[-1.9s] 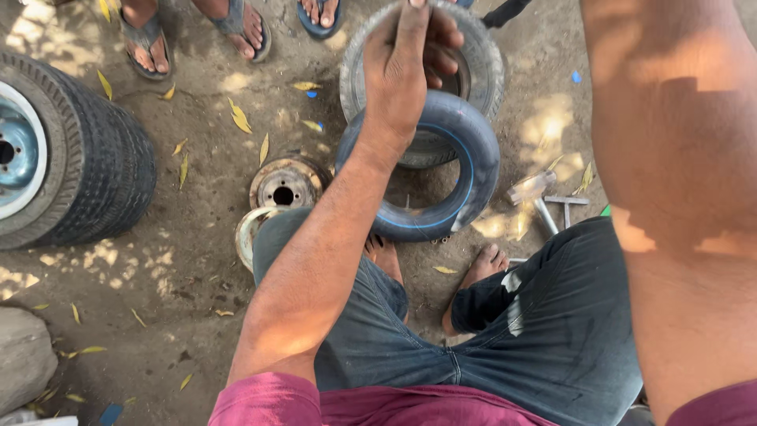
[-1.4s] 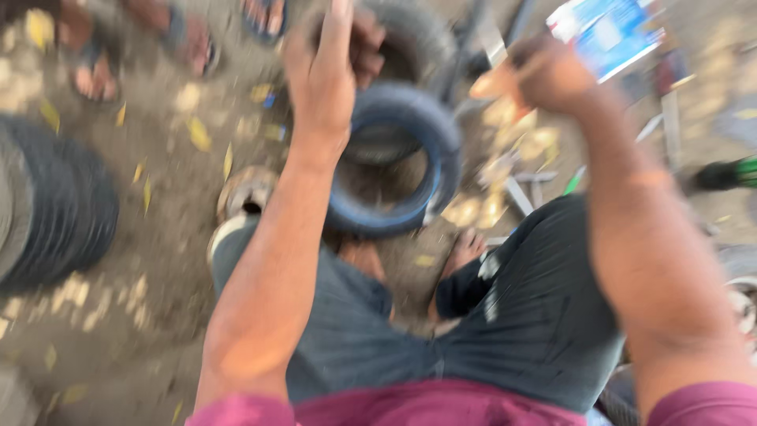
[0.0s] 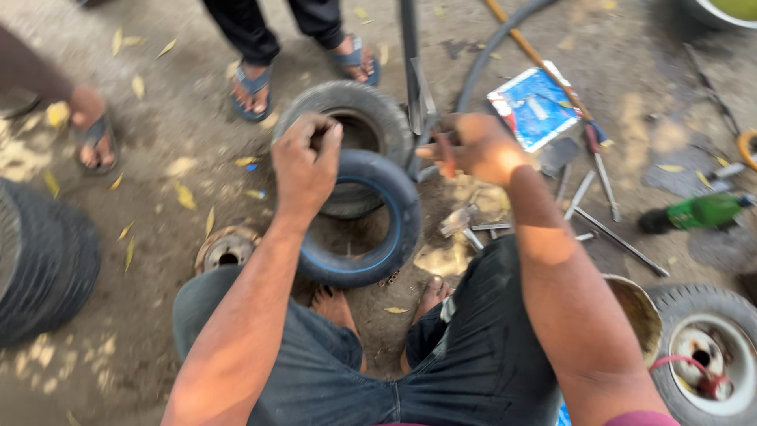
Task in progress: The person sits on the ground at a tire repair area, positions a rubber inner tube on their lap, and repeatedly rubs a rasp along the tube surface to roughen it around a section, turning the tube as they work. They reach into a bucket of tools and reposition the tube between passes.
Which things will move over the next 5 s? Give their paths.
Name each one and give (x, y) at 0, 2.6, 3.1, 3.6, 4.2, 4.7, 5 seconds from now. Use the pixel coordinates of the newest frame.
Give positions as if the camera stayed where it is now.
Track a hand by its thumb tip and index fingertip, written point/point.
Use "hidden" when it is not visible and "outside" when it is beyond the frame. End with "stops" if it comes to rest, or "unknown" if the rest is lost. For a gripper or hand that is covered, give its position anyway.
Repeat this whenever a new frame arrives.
left hand: (335, 125)/(332, 129) (311, 107)/(307, 106) (281, 107)/(280, 126) (332, 126)/(320, 135) (291, 153)/(288, 157) (279, 158)/(276, 165) (301, 151)/(298, 154)
right hand: (425, 157)/(440, 150) (392, 24)/(401, 26) (472, 127)/(476, 122) (501, 308)/(489, 301) (538, 309)/(521, 290) (554, 314)/(561, 282) (484, 294)/(503, 292)

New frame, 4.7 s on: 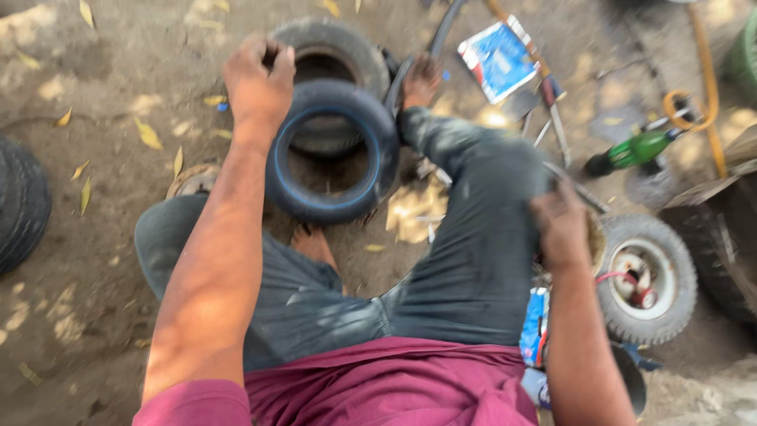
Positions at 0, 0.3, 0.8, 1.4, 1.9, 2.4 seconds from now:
black rubber inner tube: (331, 151) (331, 151) (331, 151) (331, 151) (320, 139) (300, 112)
left hand: (288, 50)/(284, 59) (310, 45)/(306, 49) (334, 105)/(326, 103) (308, 106)/(298, 93) (296, 129)/(267, 84) (277, 100)/(264, 77)
right hand: (535, 197)/(538, 177) (474, 191)/(488, 191) (473, 215)/(492, 221) (383, 204)/(387, 191) (379, 181)/(386, 169) (545, 185)/(545, 183)

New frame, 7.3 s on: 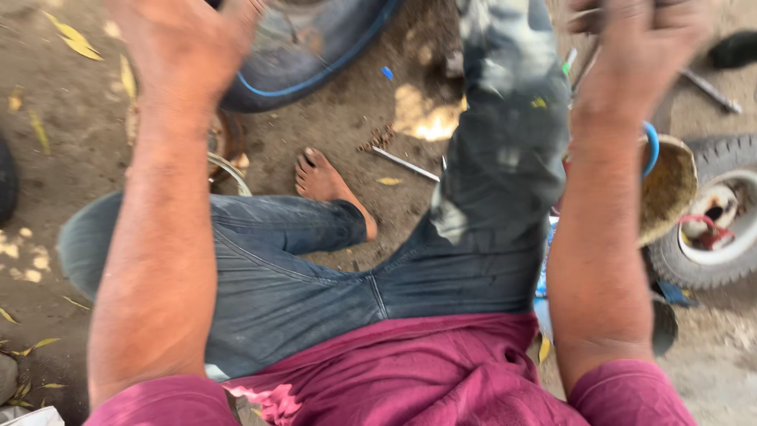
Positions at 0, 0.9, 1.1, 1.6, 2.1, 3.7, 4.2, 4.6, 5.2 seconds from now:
black rubber inner tube: (290, 30) (342, 2) (332, 32) (338, 25) (328, 27) hidden (292, 32) outside outside
small wooden-handled valve tool: hidden (488, 40) (490, 45) hidden hidden hidden hidden hidden (361, 45)
left hand: outside outside (271, 21)/outside (301, 29)/outside (433, 85)/(382, 41) unknown
right hand: outside (462, 33)/(469, 34) (465, 34)/(474, 38) (507, 90)/(508, 98) (635, 283)/(620, 278) (529, 258)/(541, 261) (503, 237)/(507, 225) (571, 202)/(586, 196) (349, 41)/(342, 34)

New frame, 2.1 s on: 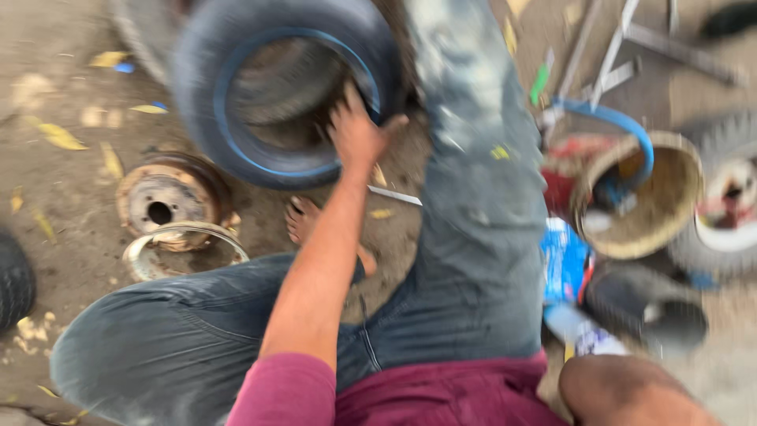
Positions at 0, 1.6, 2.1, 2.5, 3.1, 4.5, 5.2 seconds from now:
black rubber inner tube: (290, 85) hidden (232, 139) (223, 113) (196, 83) (197, 52) (212, 54)
small wooden-handled valve tool: hidden hidden hidden hidden (311, 124) (288, 118) (301, 118)
right hand: outside/(575, 422) (532, 282)/(546, 283) (505, 257)/(509, 243) (560, 236)/(575, 229) (297, 124)/(291, 115) (288, 111)/(302, 129) (285, 125)/(299, 121)

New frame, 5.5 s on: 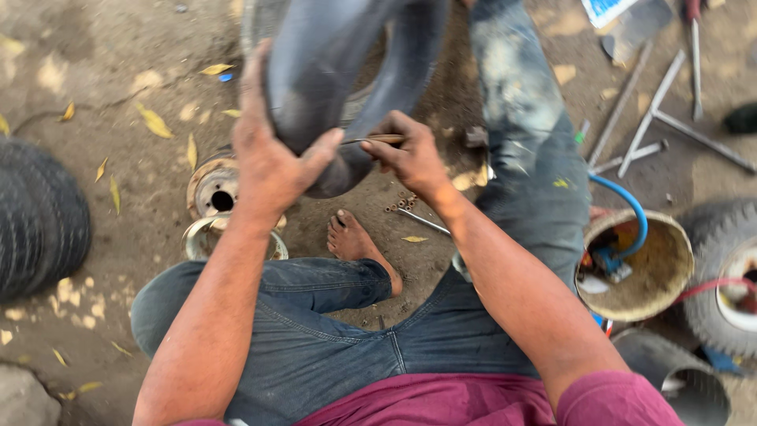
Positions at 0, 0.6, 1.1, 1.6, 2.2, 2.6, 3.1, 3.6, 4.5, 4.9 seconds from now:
black rubber inner tube: (352, 80) (343, 79) (354, 79) (373, 87) (374, 96) (370, 102) (329, 106) (327, 156) (327, 124) (350, 119)
small wooden-handled valve tool: (378, 140) (373, 145) (375, 138) (381, 145) (363, 152) hidden hidden hidden hidden hidden
left hand: (333, 137)/(256, 57) (307, 152)/(223, 88) (316, 149)/(224, 81) (330, 141)/(266, 91) (337, 145)/(289, 105) (335, 148)/(290, 110) (310, 153)/(239, 98) (328, 166)/(278, 116) (282, 158)/(265, 145) (290, 160)/(288, 158)
right hand: (364, 143)/(378, 145) (352, 149)/(362, 144) (353, 136)/(354, 129) (358, 142)/(355, 134) (351, 143)/(352, 139) (353, 156)/(364, 154) (362, 160)/(358, 144) (371, 161)/(373, 155) (362, 157)/(357, 141) (356, 159)/(360, 136)

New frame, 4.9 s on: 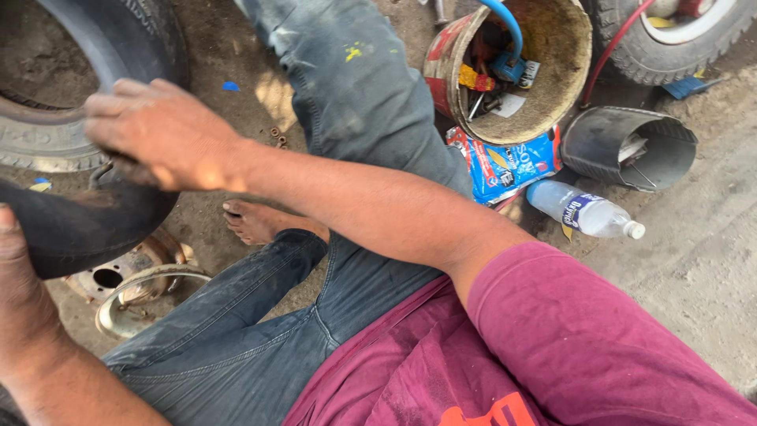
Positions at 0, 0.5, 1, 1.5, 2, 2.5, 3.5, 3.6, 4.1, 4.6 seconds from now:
black rubber inner tube: (65, 124) (41, 135) (42, 140) (55, 133) (64, 131) (78, 129) (106, 137) (107, 134) (105, 134) (95, 133)
pressure gauge with blue hose: (509, 67) (509, 67) (495, 11) (557, 151) (510, 205) stops
yellow and red glue tube: (475, 79) (475, 79) (475, 79) (475, 79) (475, 79) (504, 99) (574, 145) (569, 150) (545, 172) (545, 172)
dark brown hand tool: hidden hidden hidden (469, 79) (469, 79) (500, 98) (559, 134) (525, 151) (491, 166) (491, 166)
left hand: (21, 232)/(38, 222) outside outside (24, 227)/(41, 228) (46, 221)/(47, 228) (113, 200)/(65, 192) (162, 206)/(128, 184) (164, 213)/(133, 188) (177, 211)/(152, 185) (167, 219)/(142, 191)
right hand: (125, 162)/(96, 135) (232, 124)/(230, 129) (517, 4)/outside (651, 96)/(639, 105) (518, 95)/(544, 71) (463, 80)/(494, 21) (527, 151)/(555, 133) (502, 150)/(532, 123) (549, 115)/(560, 118) (457, 101)/(455, 72)

